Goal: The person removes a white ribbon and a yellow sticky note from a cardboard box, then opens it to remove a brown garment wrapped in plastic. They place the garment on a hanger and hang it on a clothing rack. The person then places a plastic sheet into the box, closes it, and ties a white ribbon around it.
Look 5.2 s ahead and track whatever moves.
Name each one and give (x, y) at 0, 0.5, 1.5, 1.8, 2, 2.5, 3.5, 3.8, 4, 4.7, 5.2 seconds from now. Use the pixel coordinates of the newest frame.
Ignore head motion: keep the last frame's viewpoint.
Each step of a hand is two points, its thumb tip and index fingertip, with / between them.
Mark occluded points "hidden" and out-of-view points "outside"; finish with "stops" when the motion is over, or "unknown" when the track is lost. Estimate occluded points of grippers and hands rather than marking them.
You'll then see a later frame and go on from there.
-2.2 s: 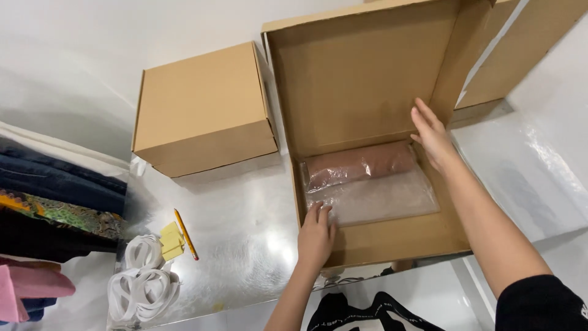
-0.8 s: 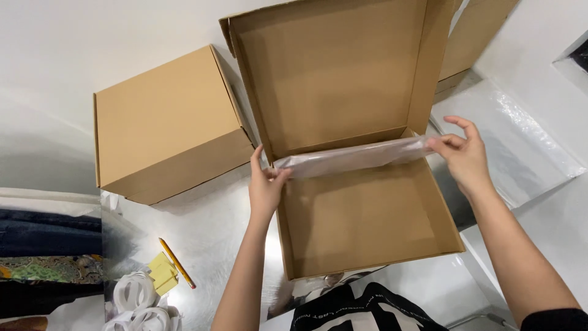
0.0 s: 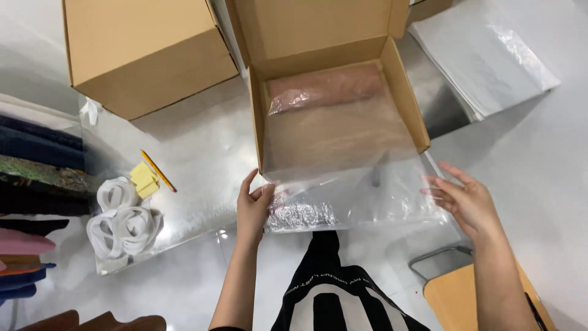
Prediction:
clear plastic zip bag: (347, 161) (340, 169) (354, 188) (352, 182) (348, 183) (347, 183) (361, 186) (366, 187) (367, 192) (349, 143) (345, 129)
left hand: (272, 186)/(259, 170) (274, 230)/(278, 234) (283, 233)/(264, 225) (378, 223)/(373, 214) (412, 225)/(414, 212) (387, 222)/(390, 213) (290, 195)/(299, 205) (287, 185)/(306, 172) (293, 185)/(309, 164) (267, 124)/(279, 121) (268, 85)/(279, 79)
right hand: (437, 180)/(439, 165) (376, 218)/(372, 221) (448, 211)/(435, 209) (448, 209)/(435, 207) (448, 209)/(433, 210) (446, 212)/(433, 214) (399, 212)/(398, 213) (410, 215)/(404, 222) (416, 214)/(402, 219) (352, 99)/(357, 91) (346, 75)/(354, 94)

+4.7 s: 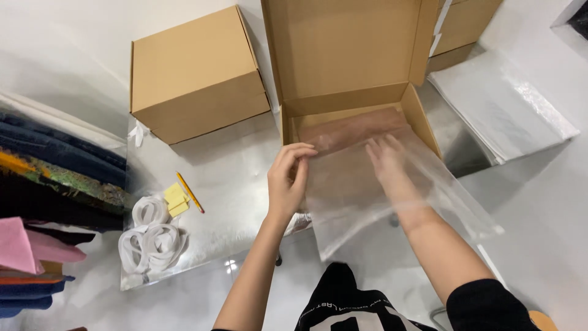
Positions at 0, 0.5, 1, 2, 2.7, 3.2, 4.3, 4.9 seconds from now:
clear plastic zip bag: (377, 179) (378, 188) (398, 159) (395, 136) (333, 99) (319, 115) (319, 136) (319, 136)
brown shirt: (354, 131) (356, 131) (347, 91) (338, 83) (388, 75) (447, 46) outside outside
left hand: (304, 156)/(316, 153) (304, 123)/(314, 118) (302, 98)/(309, 86) (298, 80)/(306, 84) (218, 98)/(226, 100) (218, 111)/(228, 114) (507, 176)/(503, 156) outside
right hand: (377, 139)/(381, 132) (371, 117)/(377, 134) (364, 75)/(358, 81) (355, 68)/(349, 69) (425, 41)/(420, 47) (467, 32)/(490, 20) outside outside

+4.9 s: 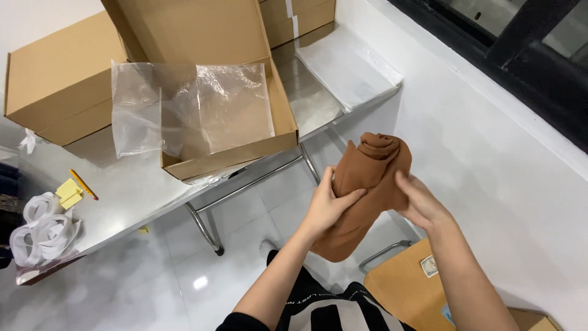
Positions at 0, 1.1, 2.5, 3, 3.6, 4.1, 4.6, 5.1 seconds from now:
brown shirt: (360, 195) (343, 206) (348, 241) (359, 216) (344, 219) (344, 202) (296, 206) (298, 240)
left hand: (365, 192)/(350, 175) (351, 184)/(344, 176) (356, 212)/(346, 207) (373, 229)/(359, 195) (341, 215)/(336, 201) (349, 223)/(339, 209) (305, 190)/(287, 176) (287, 193)/(282, 182)
right hand: (395, 169)/(382, 168) (401, 171)/(394, 165) (346, 201)/(346, 199) (362, 187)/(369, 187) (372, 190)/(370, 188) (359, 188)/(390, 168) (328, 211)/(324, 189) (305, 206)/(302, 213)

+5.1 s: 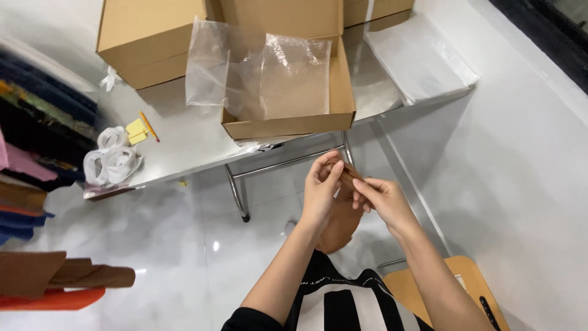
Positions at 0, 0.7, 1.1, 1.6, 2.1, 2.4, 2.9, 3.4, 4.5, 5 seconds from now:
brown shirt: (342, 211) (265, 219) (139, 255) outside outside outside outside outside (42, 305) outside
silver wire hanger: hidden hidden hidden outside outside outside outside (7, 167) (86, 150) (68, 162)
left hand: (342, 163)/(338, 152) (182, 233)/(182, 232) (19, 284)/(19, 273) outside outside outside outside outside (14, 269)/(16, 266) outside
right hand: (355, 181)/(349, 187) (331, 138)/(331, 148) (187, 175)/(186, 172) (44, 225)/(58, 227) outside outside outside (89, 190)/(90, 199) (92, 152)/(100, 166) (70, 161)/(77, 181)

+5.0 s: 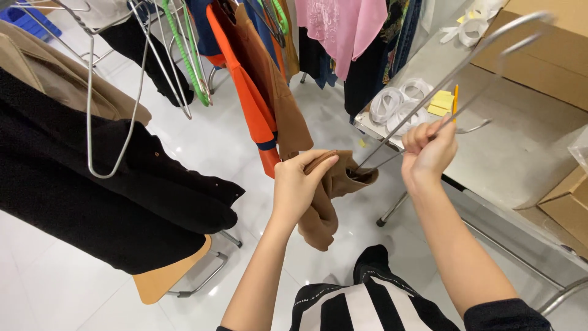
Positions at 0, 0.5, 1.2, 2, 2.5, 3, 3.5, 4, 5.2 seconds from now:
brown shirt: (329, 193) (348, 193) (369, 195) (325, 200) (362, 216) (393, 189) (334, 50) outside (377, 55)
silver wire hanger: (441, 110) (389, 154) (376, 160) (315, 166) (347, 171) (364, 115) outside outside hidden
left hand: (337, 159)/(335, 152) (290, 156)/(289, 150) (298, 172)/(292, 168) (251, 182)/(250, 184) (288, 169)/(288, 167) (317, 139)/(316, 127) (316, 73)/(324, 64) (308, 38)/(314, 32) (582, 229)/outside
right hand: (449, 115)/(433, 134) (426, 138)/(412, 157) (374, 142)/(384, 163) (420, 181)/(428, 183) (437, 214)/(429, 222) (429, 178)/(410, 166) outside outside outside

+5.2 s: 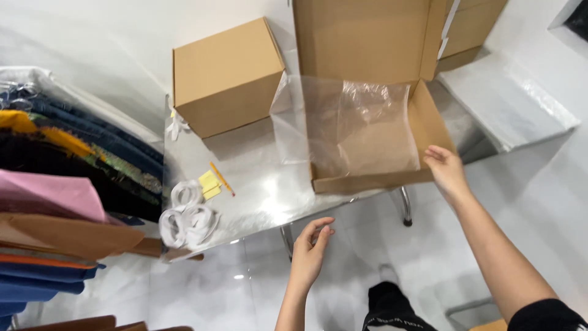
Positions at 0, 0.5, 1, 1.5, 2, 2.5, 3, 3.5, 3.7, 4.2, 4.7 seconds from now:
clear plastic zip bag: (347, 124) (352, 121) (373, 104) (377, 125) (370, 129) (378, 143) (387, 142) (385, 146) (385, 146) (390, 146) (379, 156)
left hand: (327, 227)/(334, 222) (387, 187)/(394, 184) (387, 147)/(386, 146) (298, 184)/(298, 178) (286, 194)/(293, 191) (305, 217)/(303, 215) (295, 190)/(297, 204) (291, 167)/(297, 171) (294, 171)/(296, 174) (292, 161)/(294, 164) (282, 165)/(283, 165)
right hand: (425, 157)/(427, 147) (400, 153)/(401, 157) (419, 125)/(414, 128) (449, 146)/(451, 151) (449, 151)/(451, 155) (468, 162)/(467, 171) (467, 154)/(467, 157) (451, 130)/(453, 132) (449, 137)/(449, 135) (434, 106)/(432, 117) (414, 123)/(424, 125)

